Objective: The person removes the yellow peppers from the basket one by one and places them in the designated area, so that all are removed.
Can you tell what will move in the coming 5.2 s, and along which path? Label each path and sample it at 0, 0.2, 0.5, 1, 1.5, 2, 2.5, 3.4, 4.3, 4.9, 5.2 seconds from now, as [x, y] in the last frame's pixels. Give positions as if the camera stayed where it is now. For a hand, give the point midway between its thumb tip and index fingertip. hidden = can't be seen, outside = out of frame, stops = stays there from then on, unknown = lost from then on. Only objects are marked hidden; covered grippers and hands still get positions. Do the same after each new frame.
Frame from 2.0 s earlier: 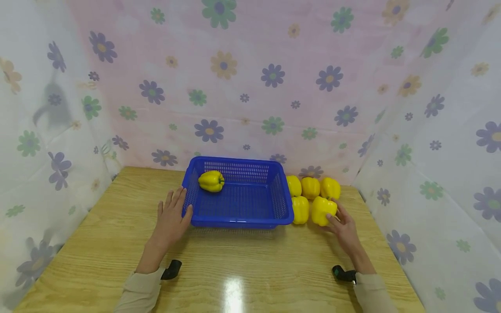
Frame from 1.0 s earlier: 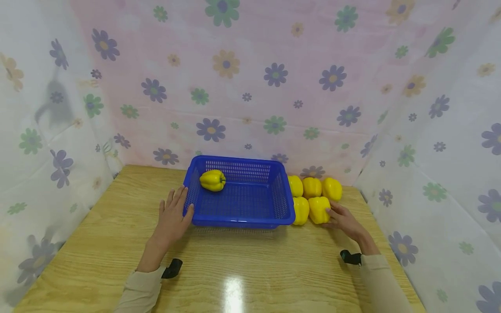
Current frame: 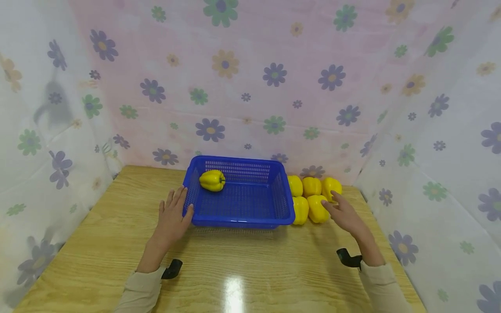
yellow bell pepper: [212, 180] [212, 180] [212, 180] [212, 180] [212, 180] [212, 180] [212, 180] [212, 180] [212, 180] [208, 192] [208, 192]
right hand: [332, 197] [326, 194] [314, 192] [281, 192] [254, 178] [245, 159] [240, 160] [232, 170] [221, 176] [219, 182] [217, 182]

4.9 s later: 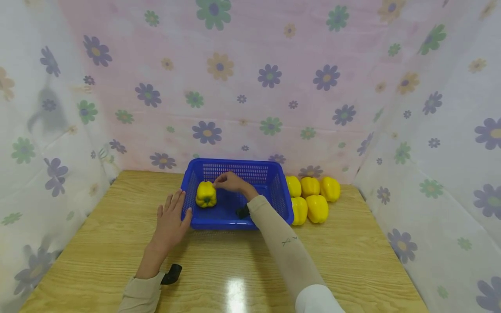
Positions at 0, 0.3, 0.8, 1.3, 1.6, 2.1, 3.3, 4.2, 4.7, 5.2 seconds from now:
yellow bell pepper: [206, 195] [206, 195] [206, 206] [210, 207] [209, 208] [213, 206] [224, 181] [228, 187] [233, 193] [242, 198]
right hand: [217, 185] [215, 184] [220, 195] [214, 201] [213, 205] [214, 201] [225, 177] [230, 180] [237, 187] [247, 193]

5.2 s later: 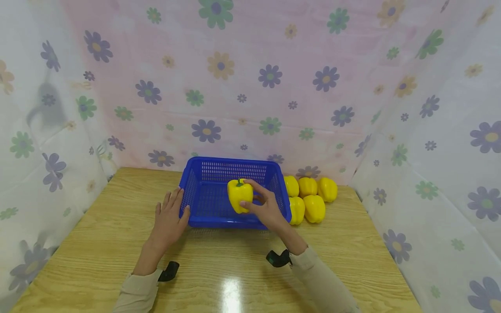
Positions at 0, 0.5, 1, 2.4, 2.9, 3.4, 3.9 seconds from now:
yellow bell pepper: [240, 196] [259, 200] [286, 201] [342, 212] [337, 211] [335, 213] hidden
right hand: [245, 192] [266, 195] [297, 199] [353, 207] [346, 204] [341, 204] unknown

